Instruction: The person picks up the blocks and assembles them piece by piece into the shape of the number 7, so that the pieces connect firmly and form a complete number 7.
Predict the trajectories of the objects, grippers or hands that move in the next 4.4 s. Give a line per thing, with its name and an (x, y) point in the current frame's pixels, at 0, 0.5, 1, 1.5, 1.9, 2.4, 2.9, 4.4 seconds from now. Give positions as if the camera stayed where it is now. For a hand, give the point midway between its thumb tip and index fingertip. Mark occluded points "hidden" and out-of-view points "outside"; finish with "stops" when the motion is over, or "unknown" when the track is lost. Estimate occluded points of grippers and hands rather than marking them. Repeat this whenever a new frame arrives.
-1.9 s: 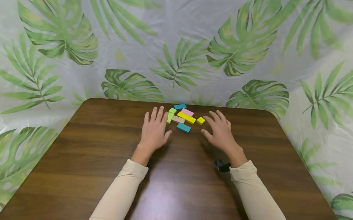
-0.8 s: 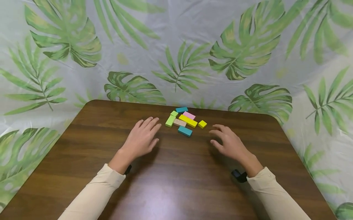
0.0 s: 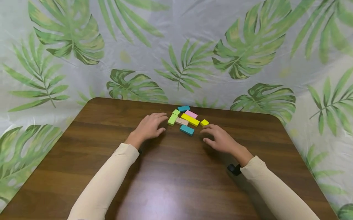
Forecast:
lime green rectangular block: (173, 119) (173, 119) (173, 120) (173, 120) (173, 121) (170, 124) (168, 129) (179, 156)
teal rectangular block: (187, 130) (187, 130) (186, 130) (187, 130) (194, 133) (198, 133) (201, 133) (202, 134)
left hand: (169, 123) (175, 119) (177, 120) (177, 119) (176, 121) (172, 125) (170, 130) (180, 158)
right hand: (204, 136) (196, 133) (191, 132) (192, 132) (199, 132) (203, 131) (206, 131) (207, 131)

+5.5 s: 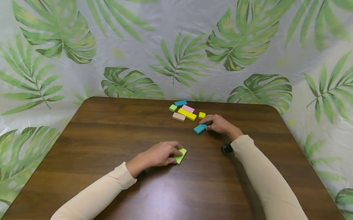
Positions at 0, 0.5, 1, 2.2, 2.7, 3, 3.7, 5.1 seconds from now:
lime green rectangular block: (180, 156) (181, 156) (181, 156) (182, 162) stops
teal rectangular block: (200, 128) (201, 129) (201, 129) (200, 130) (200, 131) (199, 133) (196, 136) (190, 148)
left hand: (182, 158) (182, 158) (183, 158) (183, 163) (183, 164) stops
right hand: (205, 126) (205, 126) (205, 125) (204, 126) (204, 127) (204, 129) (199, 132) (193, 143)

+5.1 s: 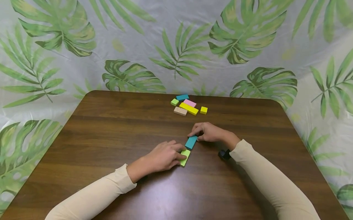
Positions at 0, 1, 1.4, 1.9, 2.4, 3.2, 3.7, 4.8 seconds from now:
left hand: (186, 160) (187, 159) (187, 154) stops

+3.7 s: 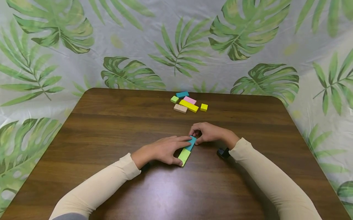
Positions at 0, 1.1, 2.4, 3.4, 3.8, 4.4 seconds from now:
lime green rectangular block: (184, 157) (183, 157) (177, 163) stops
teal rectangular block: (191, 144) (190, 145) (185, 148) stops
natural wood block: (180, 108) (180, 108) (180, 108) (182, 112) (187, 114) (190, 114)
left hand: (190, 152) (190, 152) (184, 157) stops
right hand: (194, 140) (194, 141) (192, 112) (186, 114) (191, 113) (194, 112)

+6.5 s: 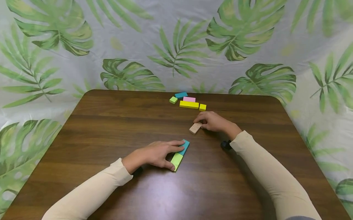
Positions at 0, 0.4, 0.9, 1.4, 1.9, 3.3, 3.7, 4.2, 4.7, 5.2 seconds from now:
natural wood block: (195, 128) (193, 130) (191, 134) stops
right hand: (199, 124) (197, 126) (194, 130) (193, 132) (193, 132) (193, 133) (193, 132) (193, 132) (200, 115) (199, 106)

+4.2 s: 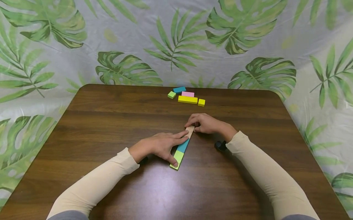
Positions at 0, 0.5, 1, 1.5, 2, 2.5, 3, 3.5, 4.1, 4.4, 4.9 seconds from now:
long yellow block: (188, 100) (188, 100) (188, 100) (188, 101) (188, 105) (187, 107) (187, 107) (189, 106) (193, 110) (193, 111) (194, 116)
right hand: (191, 128) (199, 111) (197, 101) (196, 102) (197, 104) (195, 106) (195, 106) (197, 105) (200, 105) (201, 106) (200, 110)

